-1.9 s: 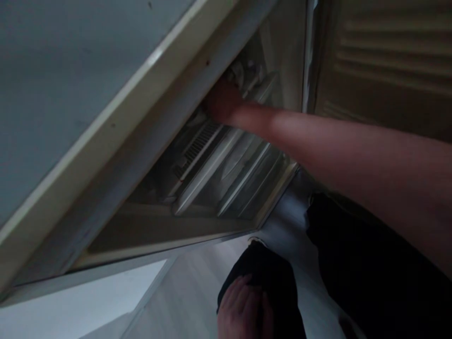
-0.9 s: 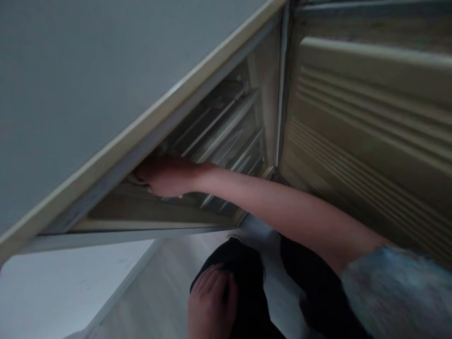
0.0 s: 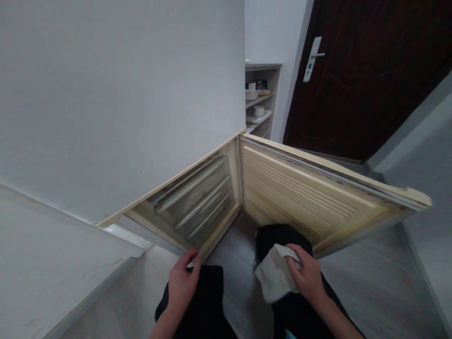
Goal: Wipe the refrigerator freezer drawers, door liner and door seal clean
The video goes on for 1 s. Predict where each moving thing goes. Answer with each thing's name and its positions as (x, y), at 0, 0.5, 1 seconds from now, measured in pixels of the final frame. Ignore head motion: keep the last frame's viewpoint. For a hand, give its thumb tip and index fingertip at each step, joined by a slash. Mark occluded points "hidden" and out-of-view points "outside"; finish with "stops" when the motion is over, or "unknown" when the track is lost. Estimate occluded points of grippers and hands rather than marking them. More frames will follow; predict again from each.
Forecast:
left hand: (201, 253)/(197, 250) (190, 208)/(193, 206) (182, 185)/(192, 185)

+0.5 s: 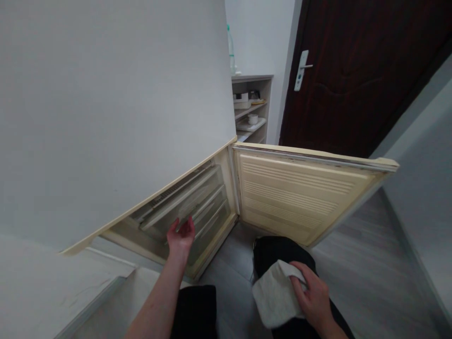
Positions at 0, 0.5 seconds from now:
left hand: (181, 222)/(184, 219) (172, 199)/(183, 197)

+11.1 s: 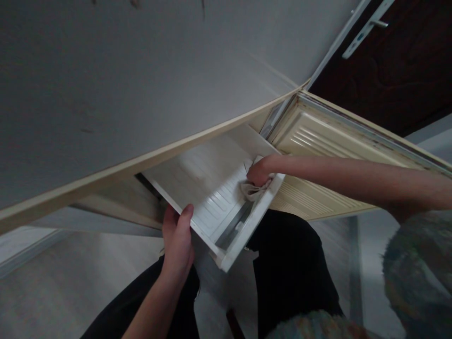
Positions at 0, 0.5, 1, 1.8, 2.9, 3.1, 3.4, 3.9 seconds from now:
white cleaning cloth: (253, 186) (263, 184) (274, 181) (239, 227) (233, 192) (248, 195) (258, 184) (264, 182)
translucent plastic freezer drawer: (212, 193) (213, 188) (211, 191) hidden (188, 162) stops
translucent plastic freezer drawer: hidden hidden hidden hidden (204, 181) (206, 179) (209, 178) (216, 189)
left hand: (191, 204)/(183, 196) (191, 204)/(184, 197) (182, 200)/(182, 196) unknown

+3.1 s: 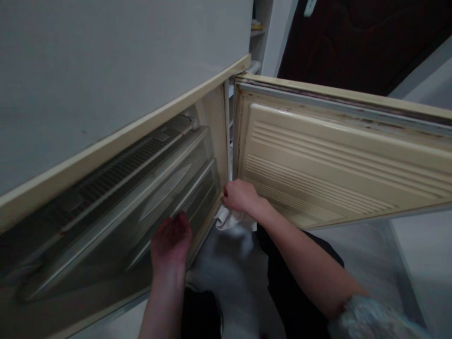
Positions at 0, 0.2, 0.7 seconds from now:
white cleaning cloth: (232, 218) (243, 199) (249, 194)
translucent plastic freezer drawer: (178, 215) (180, 213) (192, 222)
left hand: (173, 223)/(174, 217) (175, 218)/(177, 216) (195, 240)/(210, 231)
right hand: (227, 199)/(228, 197) (247, 179)/(247, 180) (252, 175)/(251, 176)

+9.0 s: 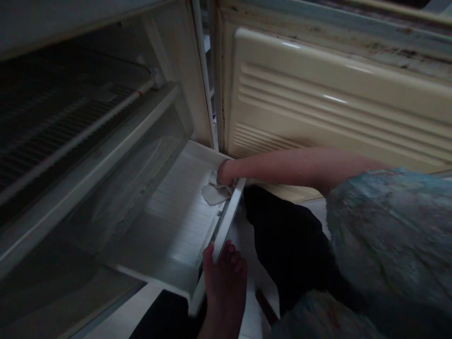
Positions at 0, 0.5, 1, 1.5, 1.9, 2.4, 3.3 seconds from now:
white cleaning cloth: hidden hidden (187, 266) (217, 150) (237, 139) (238, 140) (244, 143)
translucent plastic freezer drawer: (180, 221) (181, 222) (184, 222) (173, 225) (167, 209) (146, 203) (144, 200)
translucent plastic freezer drawer: hidden hidden hidden hidden (200, 198) (200, 198) (191, 209)
left hand: (216, 243)/(227, 243) (216, 244)/(226, 244) (217, 244)/(224, 245) (193, 238)/(207, 226) (157, 222)/(176, 211) (156, 221)/(155, 204) (188, 223)/(195, 219)

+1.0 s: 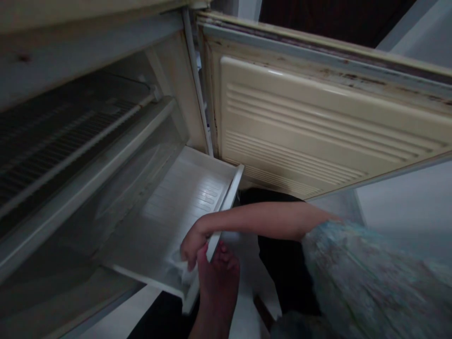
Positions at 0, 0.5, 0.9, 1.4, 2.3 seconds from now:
white cleaning cloth: (183, 266) (208, 153) (227, 143) (228, 145) (234, 147)
translucent plastic freezer drawer: (180, 221) (169, 225) (164, 211) (143, 206) (141, 205)
translucent plastic freezer drawer: hidden hidden (194, 198) (194, 198) (187, 211)
left hand: (211, 243)/(219, 243) (189, 237)/(202, 226) (154, 223)/(172, 214) (153, 223)/(152, 207) (185, 226)/(192, 222)
right hand: (177, 262)/(186, 254) (211, 142)/(213, 157) (233, 128)/(233, 143) (231, 132)/(232, 146) (237, 129)/(237, 144)

